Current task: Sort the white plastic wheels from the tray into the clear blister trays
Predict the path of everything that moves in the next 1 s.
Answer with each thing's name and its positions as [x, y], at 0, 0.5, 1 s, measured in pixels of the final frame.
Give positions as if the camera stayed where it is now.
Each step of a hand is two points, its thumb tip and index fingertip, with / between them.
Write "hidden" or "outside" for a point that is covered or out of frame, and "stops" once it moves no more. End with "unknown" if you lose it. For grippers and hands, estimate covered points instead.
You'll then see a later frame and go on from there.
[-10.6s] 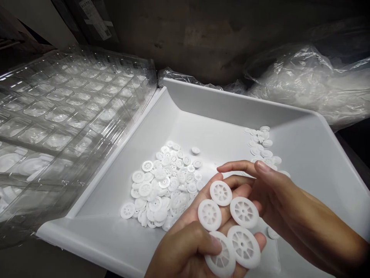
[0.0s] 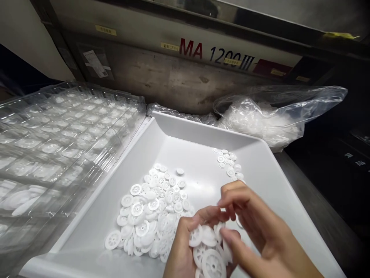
right hand: [219, 223]/[216, 205] [229, 230]/[212, 227] [235, 245]/[223, 223]

